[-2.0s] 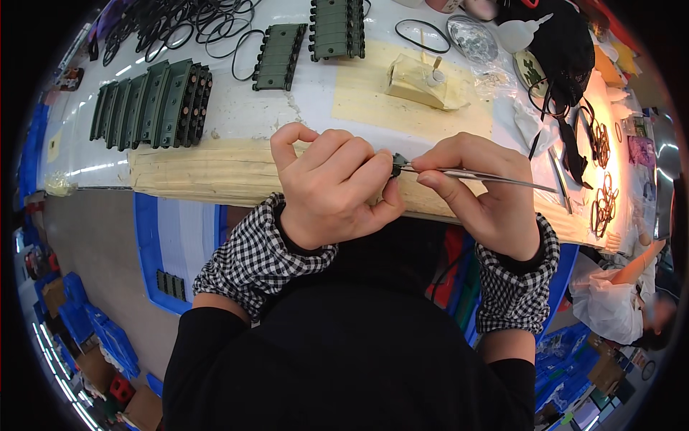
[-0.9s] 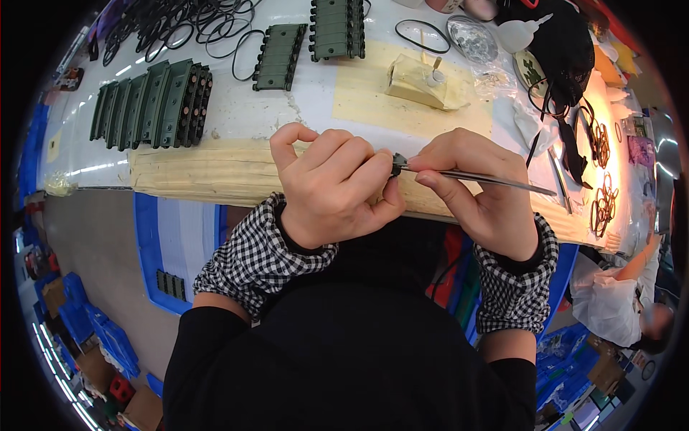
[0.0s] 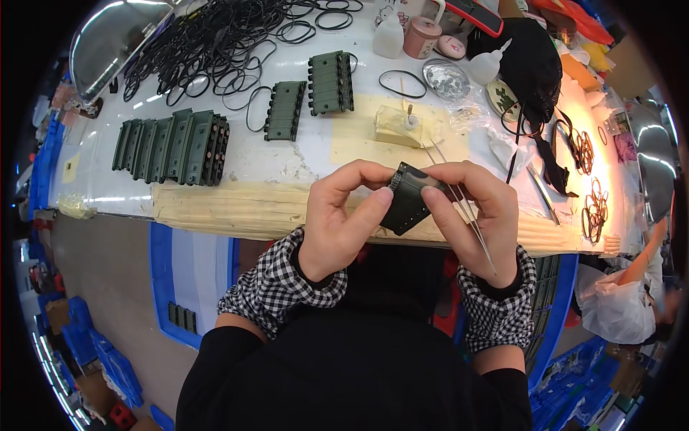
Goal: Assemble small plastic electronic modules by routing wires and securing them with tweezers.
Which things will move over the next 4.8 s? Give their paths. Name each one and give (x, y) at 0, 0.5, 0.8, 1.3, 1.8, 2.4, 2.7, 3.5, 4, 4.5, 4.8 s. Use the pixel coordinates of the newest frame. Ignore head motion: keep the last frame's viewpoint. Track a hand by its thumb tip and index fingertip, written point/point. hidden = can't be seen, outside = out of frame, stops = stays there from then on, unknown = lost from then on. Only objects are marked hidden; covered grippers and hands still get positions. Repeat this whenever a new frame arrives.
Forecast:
green toy tank chassis: (407, 199) (402, 206) (397, 208) (392, 176) (390, 171) (378, 160) (380, 163) (394, 173) (404, 183) (393, 177) (400, 182)
metal tweezers: (466, 210) (457, 216) (451, 216) (490, 176) (454, 205) (428, 232) (426, 238) (455, 213) (466, 202) (457, 204) (480, 191)
left hand: (388, 193)/(397, 181) (382, 194)/(383, 186) (384, 192)/(386, 185) (388, 203)/(387, 181) (387, 199)/(386, 176) (382, 181)/(381, 166) (386, 186)/(382, 170) (395, 201)/(394, 178) (400, 211)/(402, 184) (407, 214)/(397, 174) (402, 227)/(394, 172)
right hand: (428, 193)/(430, 175) (420, 199)/(423, 182) (417, 198)/(422, 180) (466, 145)/(448, 142) (426, 178)/(427, 157) (393, 215)/(415, 201) (402, 207)/(413, 201) (422, 186)/(421, 189) (430, 169)/(428, 161) (418, 166)/(416, 158) (438, 166)/(438, 146)

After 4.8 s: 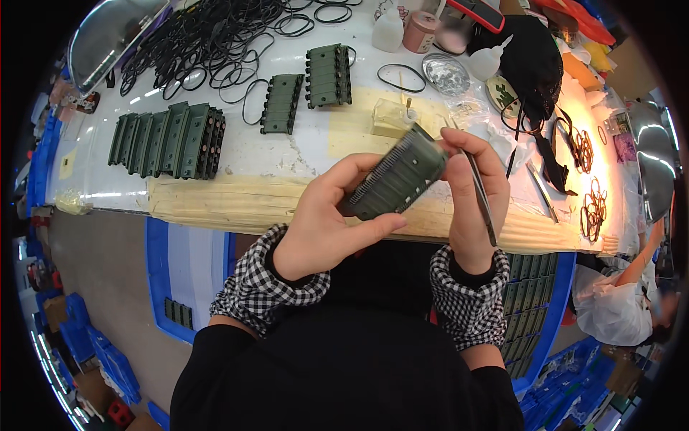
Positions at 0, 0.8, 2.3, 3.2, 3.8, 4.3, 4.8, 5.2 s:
green toy tank chassis: (396, 176) (365, 167) (365, 198) (173, 130) (201, 127) stops
metal tweezers: (478, 185) (445, 210) (383, 225) (423, 234) (449, 239) (575, 208) (608, 198) (610, 203)
green toy tank chassis: (281, 103) (281, 103) (281, 103) (281, 103) (289, 90) (241, 84) (239, 137) (283, 153)
left hand: (398, 221)/(390, 165) (363, 174)/(370, 154) (327, 174)/(364, 165) (202, 131)/(176, 110) (296, 110)/(269, 100) (235, 101)/(225, 80) (235, 154)/(247, 100) (285, 178)/(283, 110)
right hand: (436, 159)/(436, 140) (405, 190)/(415, 158) (380, 235)/(368, 227) (387, 220)/(393, 205) (415, 224)/(428, 201) (605, 228)/(599, 221) (603, 196)/(605, 197) (611, 200)/(612, 199)

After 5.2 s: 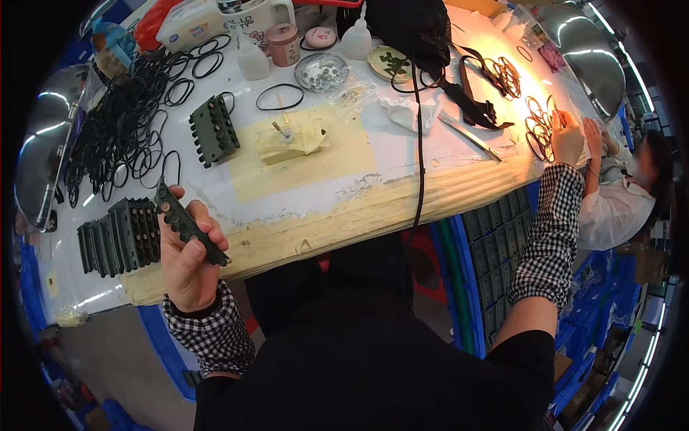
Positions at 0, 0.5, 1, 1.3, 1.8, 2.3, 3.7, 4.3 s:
metal tweezers: (558, 116) (538, 107) (504, 130) (437, 174) (400, 167) (398, 170) (405, 176) (409, 188)
green toy tank chassis: (191, 224) (198, 224) (204, 233) (305, 231) (261, 235) (257, 239) (275, 263) (262, 251)
black rubber track loop: hidden (533, 114) (538, 93) (366, 209) (317, 204) (318, 206) (330, 220) (317, 213)
left hand: (196, 246)/(182, 185) (175, 222)/(190, 189) (195, 240)/(208, 193) (291, 234)/(329, 205) (239, 224)/(287, 186) (237, 231)/(286, 190) (270, 288)/(310, 238) (256, 265)/(287, 217)
right hand: (557, 113)/(559, 112) (536, 110)/(539, 107) (534, 101)/(533, 98) (387, 194)/(378, 201) (353, 181)/(339, 192) (347, 183)/(336, 197) (351, 188)/(330, 187) (349, 193)/(337, 177)

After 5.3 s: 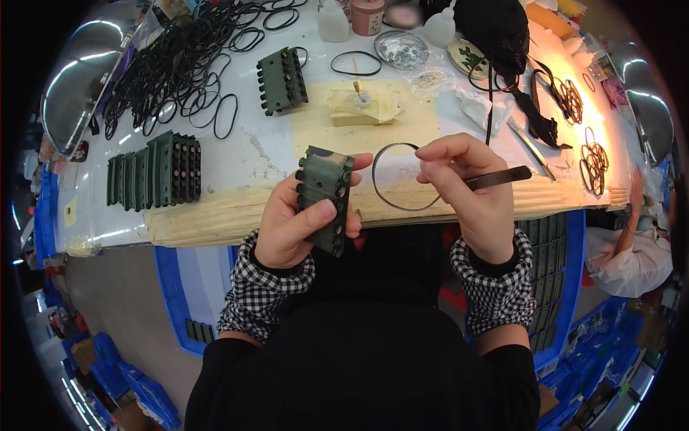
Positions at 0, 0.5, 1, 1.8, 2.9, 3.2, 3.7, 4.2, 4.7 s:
metal tweezers: (484, 181) (465, 196) (472, 201) (451, 186) (449, 190) (435, 199) (432, 212) (428, 205) (426, 200)
green toy tank chassis: (325, 199) (359, 221) (346, 213) (361, 197) (359, 197) (360, 200) (349, 188) (351, 189) (355, 194)
black rubber track loop: (407, 177) (385, 147) (400, 189) (382, 206) (377, 196) (381, 196) (376, 190) (373, 190) (359, 185)
left hand: (332, 206)/(358, 175) (371, 241)/(377, 208) (345, 227)/(373, 195) (357, 182)/(374, 167) (354, 178)/(372, 165) (358, 184)/(374, 169) (350, 182)/(363, 160) (351, 181)/(363, 162) (346, 172)/(366, 163)
right hand: (423, 166)/(416, 155) (416, 173)/(402, 151) (418, 172)/(416, 157) (396, 172)/(401, 171) (392, 171)/(388, 153) (389, 168)/(387, 156) (386, 176)/(379, 154) (384, 180)/(381, 161) (377, 181)/(375, 160)

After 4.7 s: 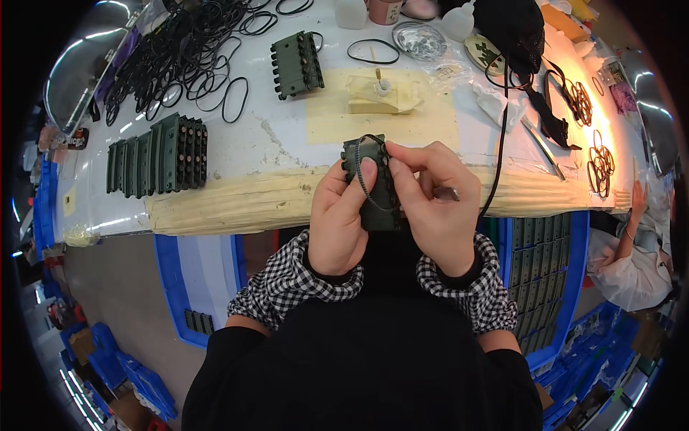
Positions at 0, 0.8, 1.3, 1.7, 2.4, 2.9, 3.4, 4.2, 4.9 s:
metal tweezers: (444, 193) (438, 214) (429, 218) (441, 202) (425, 219) (430, 216) (434, 220) (419, 238) (450, 204)
green toy tank chassis: (371, 183) (368, 189) (369, 190) (370, 191) (364, 187) (365, 186) (365, 188) (364, 191) (358, 178)
black rubber track loop: (376, 175) (369, 182) (368, 183) (376, 182) (372, 182) (367, 183) (363, 183) (362, 185) (386, 187)
left hand: (363, 160)/(382, 152) (362, 151)/(378, 151) (355, 148)/(384, 161) (358, 154)/(378, 157) (349, 154)/(374, 157) (347, 150)/(375, 155) (342, 150)/(375, 159) (349, 154)/(371, 155) (377, 184)/(378, 151)
right hand: (395, 171)/(394, 150) (394, 182)/(393, 162) (393, 181)/(393, 163) (392, 182)/(389, 169) (390, 183)/(385, 164) (386, 181)/(380, 153) (388, 183)/(381, 158) (388, 190)/(379, 164) (397, 183)/(400, 194)

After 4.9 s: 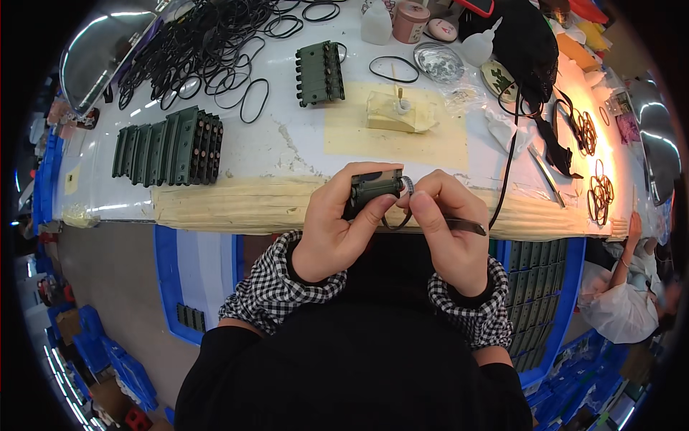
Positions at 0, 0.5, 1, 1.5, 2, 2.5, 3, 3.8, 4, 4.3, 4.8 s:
metal tweezers: (458, 224) (424, 244) (384, 277) (381, 282) (413, 288) (417, 264) (418, 280) (393, 279) (414, 253) (428, 248) (416, 284)
green toy tank chassis: (374, 192) (368, 190) (357, 199) (348, 203) (345, 192) (346, 190) (347, 184) (344, 183) (342, 186) stops
black rubber track loop: (399, 203) (390, 190) (373, 203) (356, 210) (355, 193) (356, 189) (356, 186) (353, 182) (352, 185) (352, 186) (350, 190)
left hand: (391, 199)/(395, 168) (376, 186)/(386, 163) (359, 188)/(383, 191) (335, 173)/(361, 182) (317, 153)/(346, 163) (326, 147)/(348, 157) (323, 143)/(346, 151) (315, 148)/(339, 150) stops
right hand: (410, 200)/(411, 210) (385, 214)/(396, 221) (370, 225)/(386, 227) (354, 253)/(373, 240) (382, 243)/(385, 229) (384, 240)/(389, 227) (388, 239)/(390, 230) (380, 226)/(383, 219) (374, 229)/(381, 223) (379, 231)/(386, 220) (379, 236)/(381, 213)

